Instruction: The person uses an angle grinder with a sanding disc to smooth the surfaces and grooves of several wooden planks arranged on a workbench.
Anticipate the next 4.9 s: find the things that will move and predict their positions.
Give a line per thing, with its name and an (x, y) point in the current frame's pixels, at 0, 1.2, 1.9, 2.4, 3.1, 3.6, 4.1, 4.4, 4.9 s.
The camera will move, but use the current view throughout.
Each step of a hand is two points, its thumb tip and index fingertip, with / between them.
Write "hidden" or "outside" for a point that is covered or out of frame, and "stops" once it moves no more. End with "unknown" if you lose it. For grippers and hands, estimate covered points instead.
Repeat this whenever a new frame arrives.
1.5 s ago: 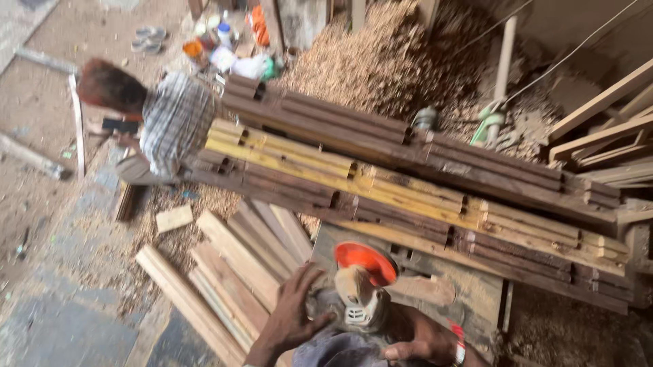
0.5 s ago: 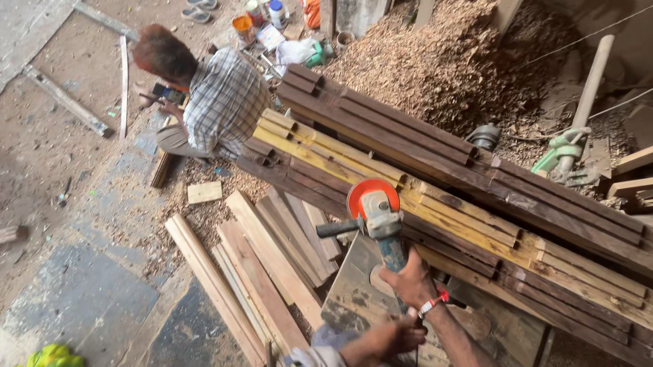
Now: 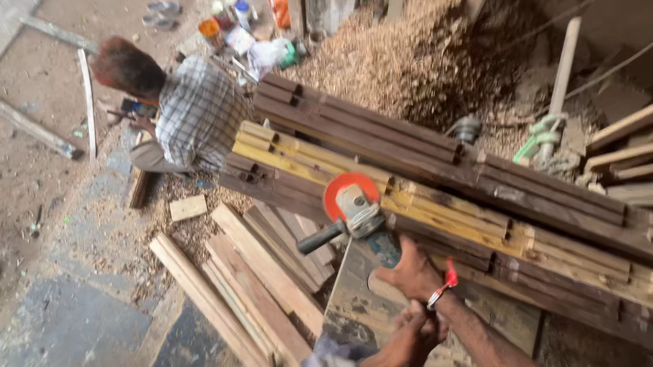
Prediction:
angle grinder with orange sanding disc: (365, 224) (319, 221) (377, 249) (293, 207) (387, 257) (442, 281) (445, 289) (383, 260) (505, 319)
left hand: (421, 310)/(428, 321) (288, 235)/(276, 237) (347, 259)/(336, 249) (269, 218)/(255, 222) (366, 262)/(347, 261) (421, 281)/(403, 273) (424, 289)/(408, 280) (367, 268)/(351, 264) (482, 313)/(467, 300)
right hand: (378, 271)/(391, 240) (333, 235)/(348, 232) (392, 268)/(396, 276) (304, 220)/(317, 223) (402, 279)/(413, 276) (459, 303)/(445, 306) (459, 311)/(439, 315) (403, 289)/(398, 278) (519, 346)/(502, 331)

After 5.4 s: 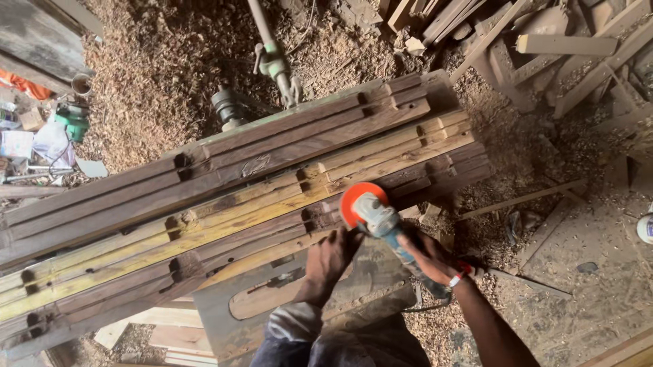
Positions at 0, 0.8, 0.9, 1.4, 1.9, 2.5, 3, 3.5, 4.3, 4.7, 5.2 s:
angle grinder with orange sanding disc: (384, 224) (371, 231) (359, 230) (438, 205) (365, 233) (453, 213) (380, 234) (453, 233) (387, 253) (453, 229) (438, 235)
left hand: (351, 243)/(359, 229) (357, 249)/(341, 245) (345, 249)/(331, 252) (407, 221)/(408, 206) (350, 251)/(337, 251) (410, 226)/(418, 213) (363, 252)/(349, 249) (418, 245)/(421, 228) (373, 269)/(361, 269) (425, 246)/(430, 227) (414, 249)/(402, 237)
right hand: (405, 242)/(399, 228) (401, 246)/(391, 236) (388, 247)/(384, 233) (463, 222)/(447, 223) (393, 243)/(384, 240) (473, 231)/(456, 226) (408, 248)/(399, 248) (476, 253)/(459, 249) (412, 265)/(409, 252) (481, 245)/(463, 240) (459, 252)/(446, 248)

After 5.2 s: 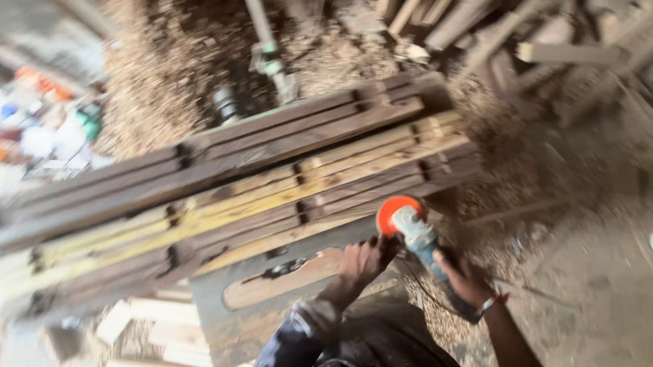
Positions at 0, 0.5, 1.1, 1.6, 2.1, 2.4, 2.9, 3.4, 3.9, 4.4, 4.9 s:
angle grinder with orange sanding disc: (419, 238) (284, 301) (201, 313) (321, 273) (295, 281) (220, 308) (161, 325) (133, 330) (286, 301) (412, 297) (443, 290)
dark grooved plank with pale edge streak: (250, 241) (250, 241) (250, 241) (250, 241) (250, 241) (250, 241) (250, 241) (250, 241) (250, 241) (236, 266) (250, 259)
left hand: (394, 250)/(384, 239) (264, 327)/(252, 328) (190, 337)/(184, 337) (294, 290)/(285, 277) (271, 302)/(261, 294) (207, 330)/(200, 331) (149, 354)/(144, 355) (128, 360)/(125, 354) (122, 322)/(135, 317) (102, 351)/(100, 340) (83, 335)/(94, 349)
right hand: (438, 254)/(429, 251) (305, 323)/(320, 304) (219, 331)/(239, 307) (335, 293)/(346, 280) (311, 301)/(324, 288) (234, 325)/(255, 298) (171, 339)/(203, 310) (143, 345)/(174, 317) (295, 343)/(308, 308) (402, 332)/(413, 311) (421, 322)/(431, 305)

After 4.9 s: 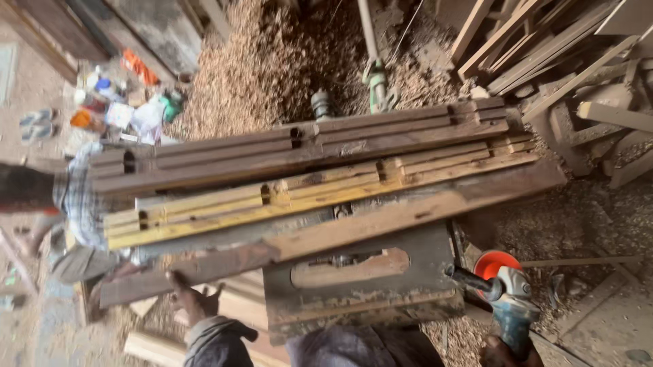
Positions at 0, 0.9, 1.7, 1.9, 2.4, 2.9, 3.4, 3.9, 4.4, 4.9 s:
angle grinder with orange sanding disc: (513, 304) (446, 261) (357, 232) (389, 231) (379, 237) (266, 258) (217, 263) (149, 272) (201, 267) (275, 245)
left hand: (169, 272)/(163, 292) (206, 264)/(183, 276) (328, 264)/(334, 262) (322, 250)/(330, 251) (315, 255)/(326, 255) (242, 293)/(236, 289) (202, 291)/(191, 302) (138, 300)/(131, 314) (189, 291)/(178, 304) (258, 266)/(243, 271)
right hand: (489, 330)/(497, 318) (442, 301)/(445, 287) (368, 263)/(368, 248) (396, 262)/(395, 249) (392, 272)/(391, 255) (286, 272)/(291, 253) (231, 273)/(252, 250) (160, 282)/(183, 268) (213, 277)/(232, 260) (290, 259)/(300, 249)

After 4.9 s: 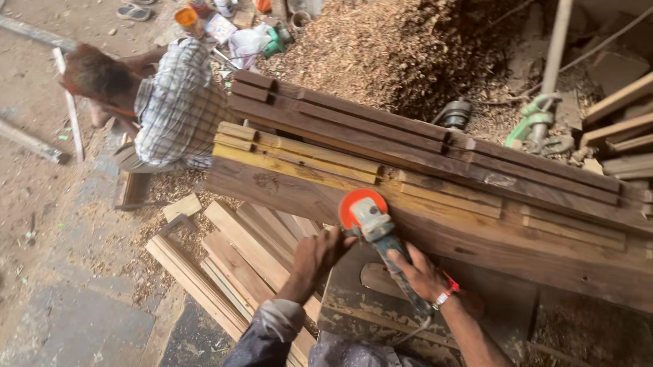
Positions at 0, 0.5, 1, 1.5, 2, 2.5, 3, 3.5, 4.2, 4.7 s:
angle grinder with orange sanding disc: (377, 229) (362, 224) (245, 183) (222, 183) (330, 218) (435, 253) (407, 239) (259, 194) (280, 213) (411, 267)
left hand: (354, 241)/(334, 236) (339, 234)/(319, 233) (229, 202)/(213, 206) (204, 201)/(189, 209) (311, 232)/(292, 234) (414, 258)/(394, 247) (384, 249)/(364, 241) (242, 208)/(227, 211) (261, 230)/(246, 230) (392, 274)/(373, 264)
right hand: (393, 252)/(394, 244) (376, 245)/(378, 236) (256, 201)/(271, 193) (231, 200)/(247, 193) (345, 240)/(351, 230) (449, 282)/(440, 279) (421, 266)/(415, 261) (268, 208)/(279, 203) (292, 231)/(299, 228) (427, 294)/(421, 283)

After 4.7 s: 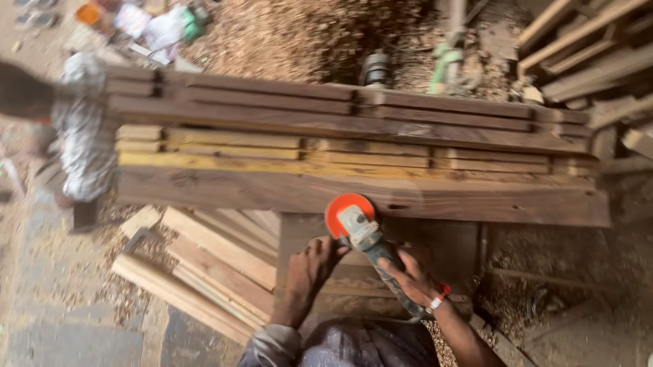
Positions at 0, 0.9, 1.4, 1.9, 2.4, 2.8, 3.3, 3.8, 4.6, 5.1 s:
angle grinder with orange sanding disc: (365, 238) (390, 224) (505, 220) (608, 240) (525, 240) (439, 242) (585, 257) (613, 238) (515, 222) (612, 244)
left hand: (347, 250)/(327, 244) (377, 239)/(360, 240) (480, 228)/(462, 215) (547, 228)/(559, 221) (489, 244)/(490, 237) (421, 258)/(404, 252) (540, 253)/(542, 238) (545, 226)/(578, 219) (491, 231)/(473, 221) (541, 235)/(580, 233)
right hand: (383, 261)/(381, 250) (413, 249)/(407, 239) (526, 247)/(503, 240) (623, 268)/(601, 260) (547, 268)/(526, 261) (478, 272)/(456, 265) (604, 287)/(580, 276) (627, 263)/(598, 261) (547, 250)/(517, 244) (629, 270)/(601, 264)

